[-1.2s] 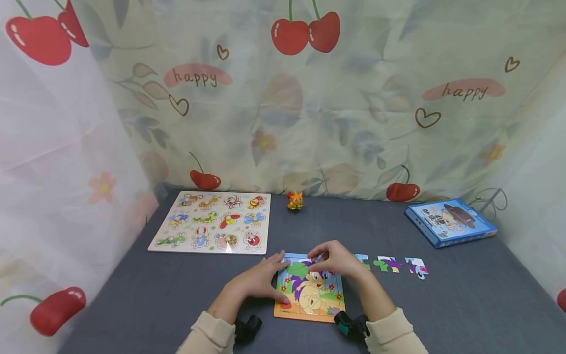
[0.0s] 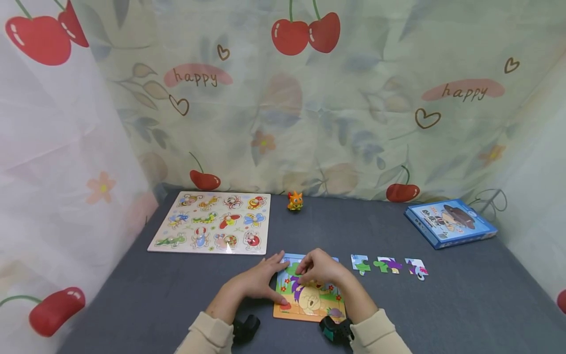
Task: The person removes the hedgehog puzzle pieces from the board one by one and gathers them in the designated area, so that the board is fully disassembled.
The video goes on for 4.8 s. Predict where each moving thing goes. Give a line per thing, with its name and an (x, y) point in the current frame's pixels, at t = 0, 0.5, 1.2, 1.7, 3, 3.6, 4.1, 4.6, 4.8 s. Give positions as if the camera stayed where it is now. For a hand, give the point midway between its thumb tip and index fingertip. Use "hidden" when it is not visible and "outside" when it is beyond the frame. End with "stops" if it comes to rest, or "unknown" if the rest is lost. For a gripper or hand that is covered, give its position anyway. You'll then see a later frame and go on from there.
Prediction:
jigsaw piece with red flowers and purple spikes: (288, 284) (289, 284) (289, 284) (291, 283) (325, 281) (351, 282) (366, 288) (367, 293) (368, 293)
right hand: (297, 275) (297, 275) (297, 275) (298, 275) (329, 268) (353, 271) (367, 277) (368, 281) (368, 283)

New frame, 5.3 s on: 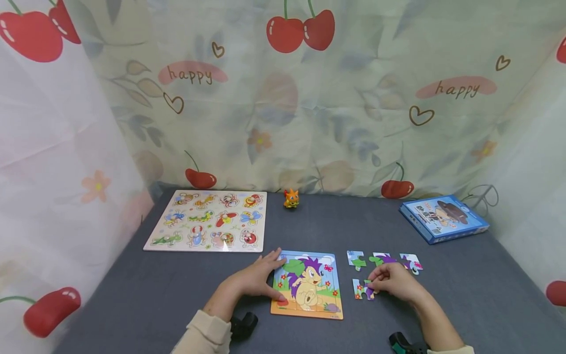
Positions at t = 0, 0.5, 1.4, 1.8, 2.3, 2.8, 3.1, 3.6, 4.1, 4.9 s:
jigsaw piece with beige hedgehog body: (307, 284) (307, 284) (307, 284) (307, 284) (307, 284) (307, 284) (307, 282) (306, 280) (313, 281) (350, 279)
right hand: (364, 280) (364, 283) (364, 284) (346, 272) (314, 267) (305, 270) (306, 271) (306, 266) (312, 260) (347, 258)

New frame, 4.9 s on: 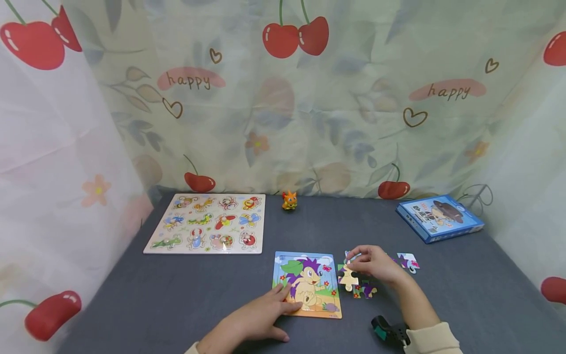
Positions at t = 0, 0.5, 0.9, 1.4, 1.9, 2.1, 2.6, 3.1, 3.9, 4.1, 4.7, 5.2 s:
jigsaw piece with beige hedgehog body: (348, 278) (370, 280) (388, 284) (395, 293) stops
right hand: (345, 258) (365, 259) (381, 264) (385, 273) (385, 277) (386, 278) (386, 278) (385, 278) (383, 276) (384, 272) (337, 267) (323, 271)

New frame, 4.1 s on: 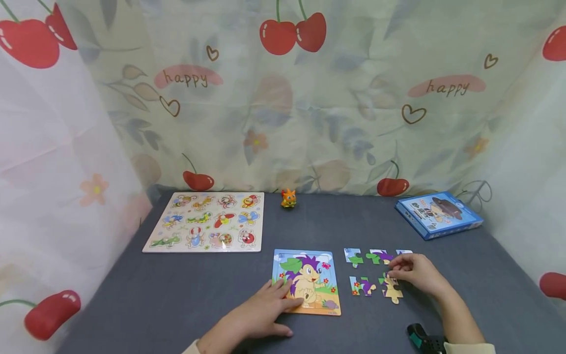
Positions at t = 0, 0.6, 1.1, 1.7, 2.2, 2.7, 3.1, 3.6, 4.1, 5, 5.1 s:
jigsaw piece with hedgehog nose and flower: (325, 282) (325, 282) (325, 282) (325, 282) (324, 280) (324, 278) (324, 276) (341, 275) (358, 275) (395, 280) (401, 282)
left hand: (300, 314) (318, 308) (317, 311) unknown
right hand: (383, 269) (336, 264) (323, 268) (323, 271) (324, 271) (325, 270) (327, 267) (343, 264) (360, 263) (396, 268) (399, 269)

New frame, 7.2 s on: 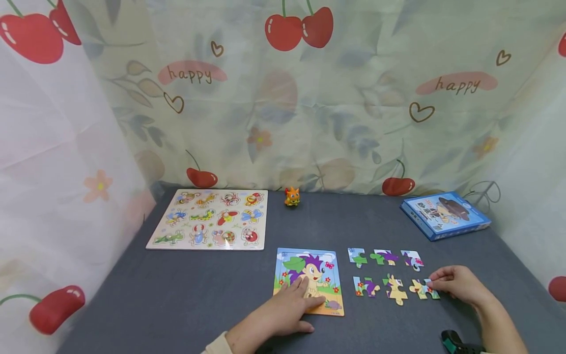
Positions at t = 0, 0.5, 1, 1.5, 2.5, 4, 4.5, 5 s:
right hand: (422, 279) (422, 277) (422, 278) (422, 277) (344, 254) (290, 283) stops

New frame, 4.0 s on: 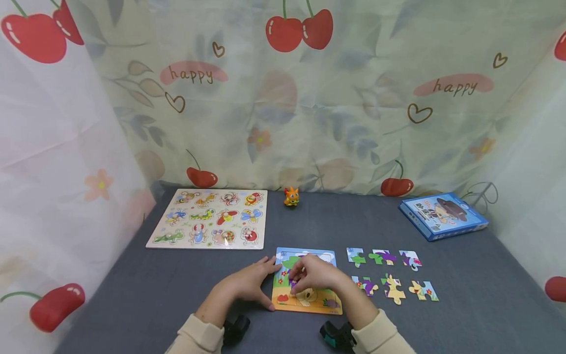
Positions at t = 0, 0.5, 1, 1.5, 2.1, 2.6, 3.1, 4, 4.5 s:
orange corner jigsaw piece with red apple: (285, 297) (285, 297) (285, 296) (286, 295) (287, 293) (296, 288) (315, 293) (355, 305) (367, 313)
right hand: (289, 282) (290, 282) (290, 282) (289, 279) (289, 276) (297, 271) (315, 273) (353, 285) (364, 294)

